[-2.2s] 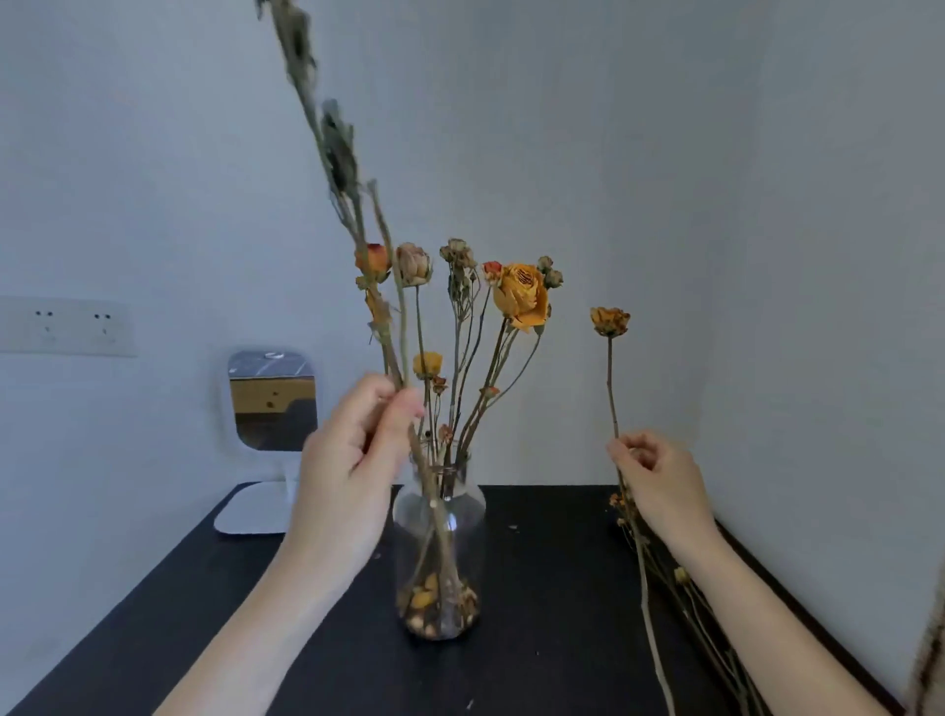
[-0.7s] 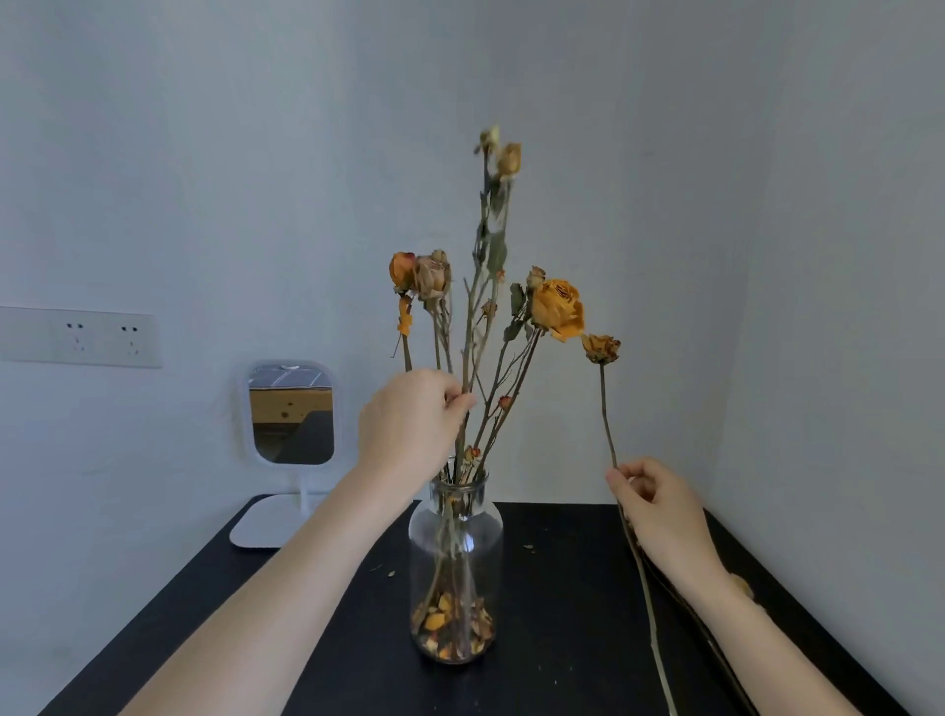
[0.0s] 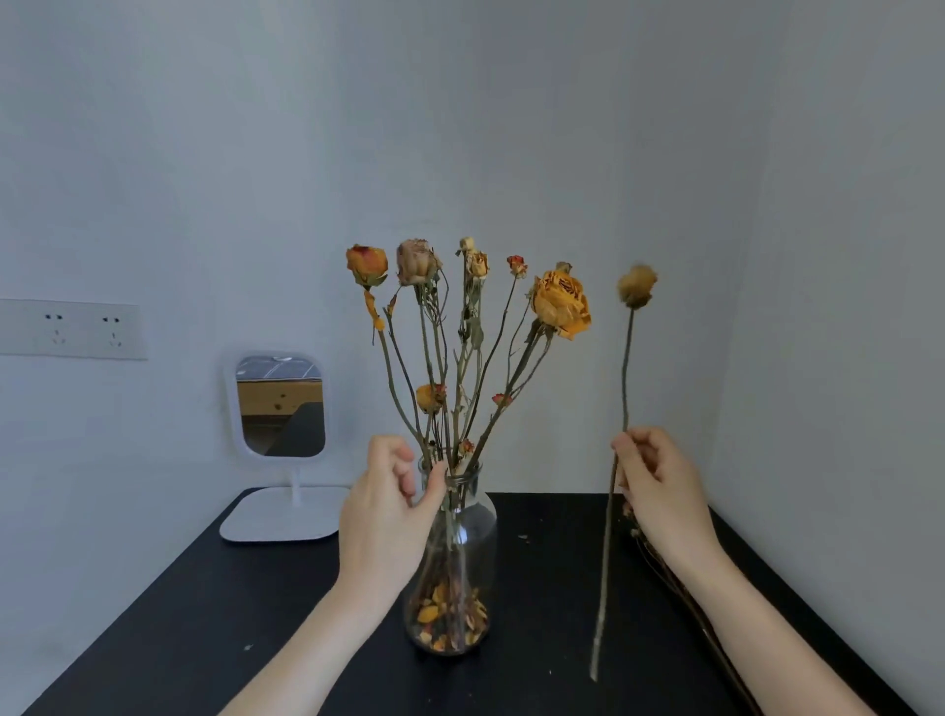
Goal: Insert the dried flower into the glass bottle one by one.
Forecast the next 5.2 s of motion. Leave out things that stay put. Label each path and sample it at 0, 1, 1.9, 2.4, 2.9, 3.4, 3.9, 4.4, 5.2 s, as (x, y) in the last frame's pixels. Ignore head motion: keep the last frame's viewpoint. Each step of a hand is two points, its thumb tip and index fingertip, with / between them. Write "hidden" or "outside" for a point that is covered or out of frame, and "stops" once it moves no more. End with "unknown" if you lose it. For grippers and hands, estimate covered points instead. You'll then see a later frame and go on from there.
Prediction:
dried rose with red-edged petals: (614, 472) (705, 349) (551, 347) (506, 421) (495, 451) (499, 434) stops
branched dried sprig with small orange buds: hidden hidden hidden hidden hidden hidden (721, 646) (722, 650) (687, 599)
left hand: (443, 466)/(417, 455) (495, 490)/(447, 460) (503, 504)/(452, 468) (504, 503)/(453, 470) (504, 504)/(450, 473) (534, 564)/(490, 552) (715, 639)/(700, 653) (729, 648)/(715, 674) (678, 561)/(673, 594)
right hand: (613, 436)/(604, 439) (685, 349)/(666, 369) (537, 344)/(535, 363) (479, 437)/(489, 443) (488, 439)/(490, 449) (588, 472)/(587, 469) (765, 633)/(774, 647) (726, 641)/(742, 646) (739, 626)/(757, 650)

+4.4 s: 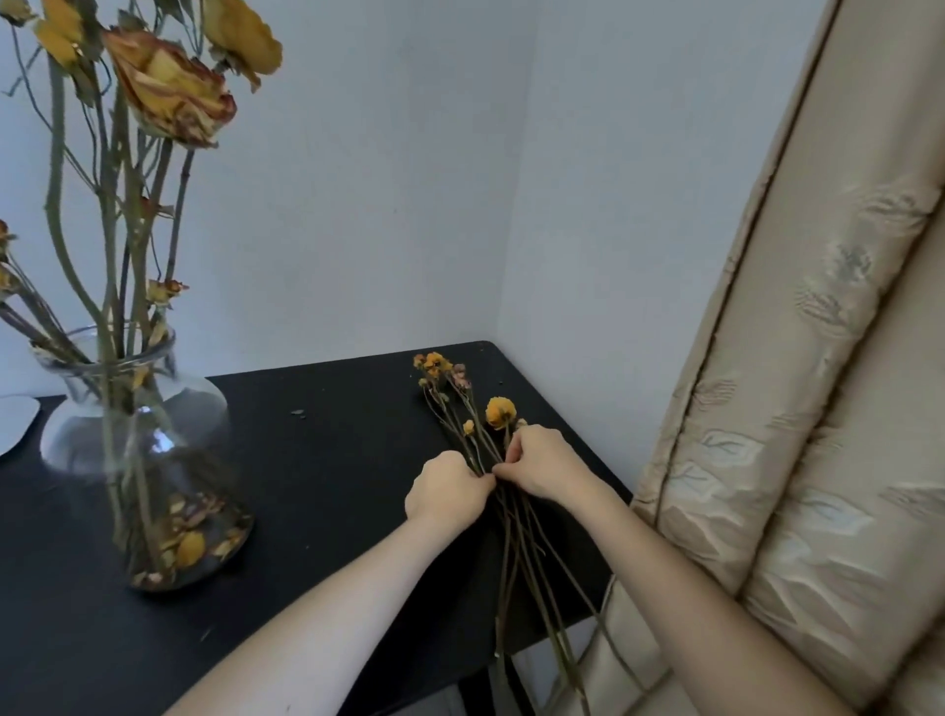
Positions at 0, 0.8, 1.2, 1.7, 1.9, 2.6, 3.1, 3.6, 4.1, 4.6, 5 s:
clear glass bottle: (148, 465) (148, 465) (148, 465) (148, 465) (148, 465) (148, 465) (148, 465) (148, 465) (148, 465) (149, 483) (157, 487)
branched dried sprig with small orange buds: (484, 475) (449, 440) (426, 426) (400, 379) (388, 336) outside hidden (16, 141) (124, 221) stops
dried sprig with pink buds: (509, 495) (518, 476) (515, 476) (525, 446) (506, 417) (385, 358) (372, 351) (356, 351) (343, 344) (390, 116) (418, 35)
left hand: (491, 472)/(478, 497) (444, 405)/(436, 438) (425, 387)/(419, 419) (408, 374)/(398, 407) (378, 368)/(384, 400) outside outside (38, 237)/(66, 263) (3, 265)/outside (155, 414)/(134, 349) (183, 400)/(145, 357)
right hand: (490, 466)/(503, 467) (503, 450)/(514, 467) (501, 452)/(511, 467) (507, 387)/(506, 412) (501, 340)/(494, 358) (392, 294)/(390, 298) (378, 285)/(378, 286) (357, 294)/(358, 296) (346, 286)/(347, 287) (369, 153)/(349, 158) (390, 81)/(360, 91)

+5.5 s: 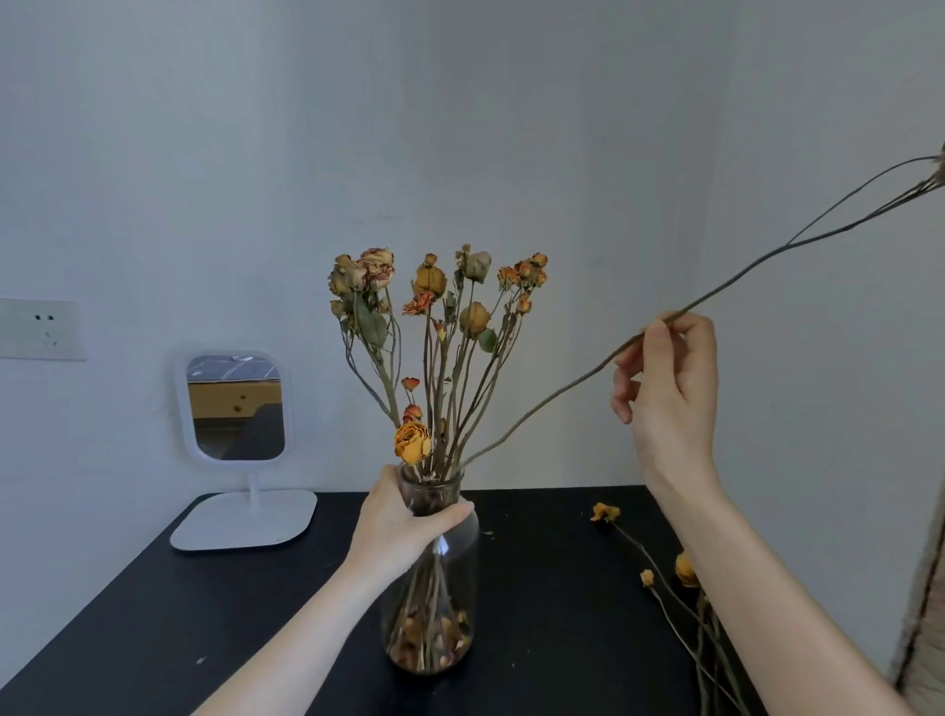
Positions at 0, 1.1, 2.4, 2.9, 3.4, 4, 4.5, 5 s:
dried sprig with pink buds: (687, 310) (480, 415) stops
round yellow dried rose: (701, 647) (701, 647) (701, 647) (701, 647) (701, 647) (732, 676) (705, 663) (688, 654)
open orange dried rose with bent stem: (673, 593) (673, 593) (673, 593) (673, 593) (673, 593) (742, 633) (741, 618) (729, 585)
left hand: (470, 503)/(429, 472) (467, 506)/(445, 475) (440, 518)/(396, 464) (582, 628)/(576, 611) (698, 645)/(669, 651) (705, 673)/(694, 693) (680, 642)/(668, 655) (667, 634)/(654, 645)
right hand: (653, 321)/(644, 333) (447, 455)/(444, 457) (462, 424)/(465, 419) (584, 504)/(589, 501) (735, 613)/(739, 615) (707, 639)/(728, 657) (710, 610)/(723, 633) (704, 581)/(710, 609)

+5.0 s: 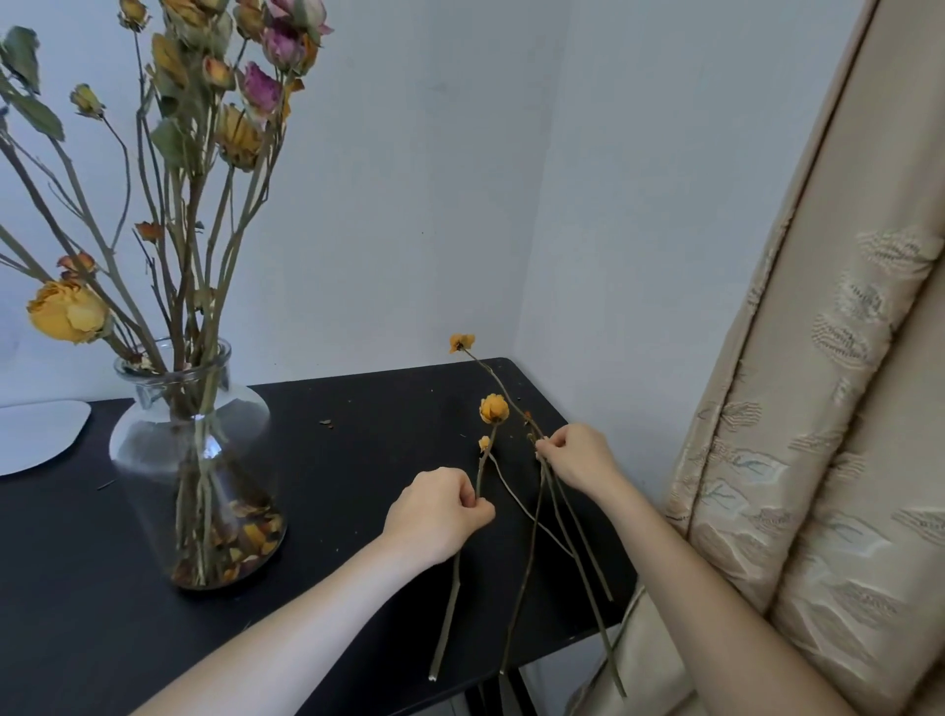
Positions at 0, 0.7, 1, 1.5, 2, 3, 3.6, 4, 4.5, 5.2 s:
round yellow dried rose: (464, 531) (403, 479) (262, 471) hidden outside hidden outside outside outside outside
open orange dried rose with bent stem: (543, 443) (534, 394) (479, 361) (408, 345) (397, 334) (387, 346) (386, 353) (379, 355) (383, 341) (401, 75)
left hand: (491, 494)/(476, 507) (417, 459)/(413, 480) (309, 500)/(317, 513) outside outside outside (3, 244)/(41, 266) (65, 286)/(90, 281) (111, 346)/(125, 329) (243, 401)/(204, 353)
right hand: (535, 440)/(537, 463) (529, 383)/(520, 400) (477, 354)/(467, 365) (409, 343)/(399, 353) (398, 347)/(392, 348) (391, 356)/(384, 366) (389, 361)/(383, 367) (382, 361)/(377, 369) (386, 349)/(381, 351) (375, 180)/(350, 202)

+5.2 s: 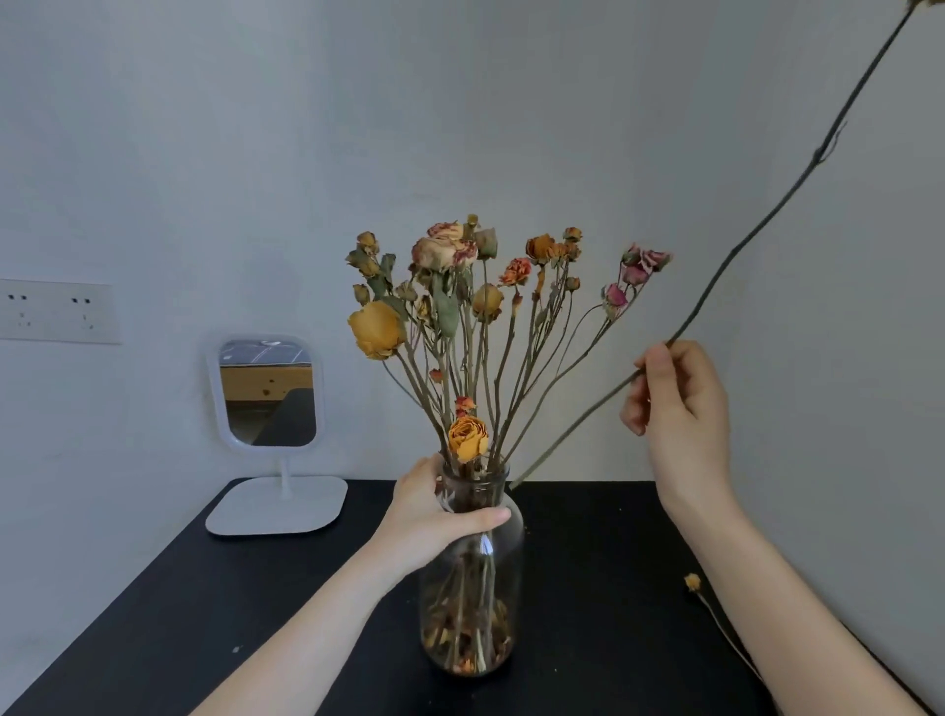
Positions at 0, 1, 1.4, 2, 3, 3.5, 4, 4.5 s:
clear glass bottle: (471, 576) (471, 574) (463, 567) (459, 563) stops
open orange dried rose with bent stem: (709, 288) (702, 239) (726, 295) (721, 302) (590, 262) (577, 251) (489, 329) (540, 365)
left hand: (511, 509)/(481, 464) (506, 506)/(476, 464) (487, 506)/(472, 458) (488, 497)/(467, 455) (490, 497)/(461, 448) (488, 499)/(462, 448) (487, 499)/(466, 452) (488, 501)/(468, 456)
right hand: (653, 347)/(634, 365) (580, 342)/(566, 362) (653, 336)/(633, 361) (645, 337)/(622, 355) (529, 342)/(518, 358) (517, 356)/(509, 367) (474, 425)/(476, 442) (482, 398)/(483, 417)

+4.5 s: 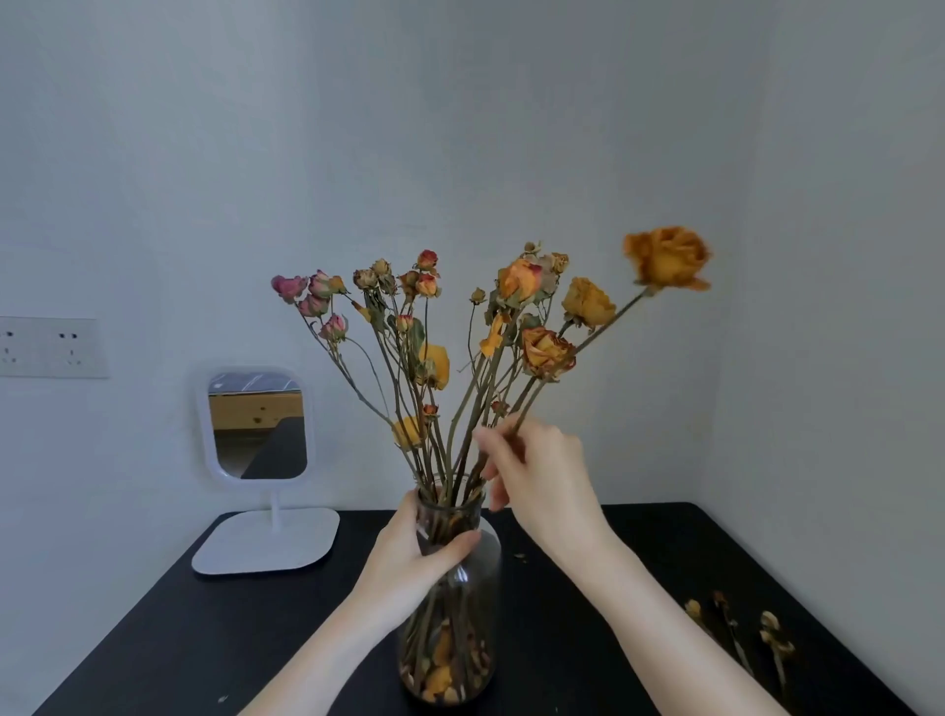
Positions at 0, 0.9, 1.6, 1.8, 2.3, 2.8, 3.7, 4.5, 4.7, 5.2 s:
open orange dried rose with bent stem: (529, 396) (484, 427) stops
short dried sprig with yellow bud cluster: (781, 672) (781, 672) (781, 672) (781, 672) (781, 672) (781, 672) outside (383, 639) (305, 538) (276, 534)
dried stem with dark red bud: (741, 650) (741, 650) (741, 650) (741, 650) outside outside (897, 694) (664, 598) (632, 505) (574, 385)
left hand: (481, 534)/(460, 488) (484, 534)/(460, 482) (723, 709)/(709, 680) outside (731, 668)/(720, 679) (730, 653)/(725, 668) (746, 631)/(727, 647) (382, 609)/(393, 606) (304, 511)/(323, 529) (276, 509)/(298, 513)
right hand: (473, 430)/(474, 449) (462, 446)/(468, 452) (756, 599)/(765, 607) (778, 669)/(795, 691) (748, 677)/(762, 689) (781, 635)/(790, 659) (808, 603)/(810, 622) (651, 512)/(642, 515) (636, 453)/(628, 460) (553, 398)/(541, 404)

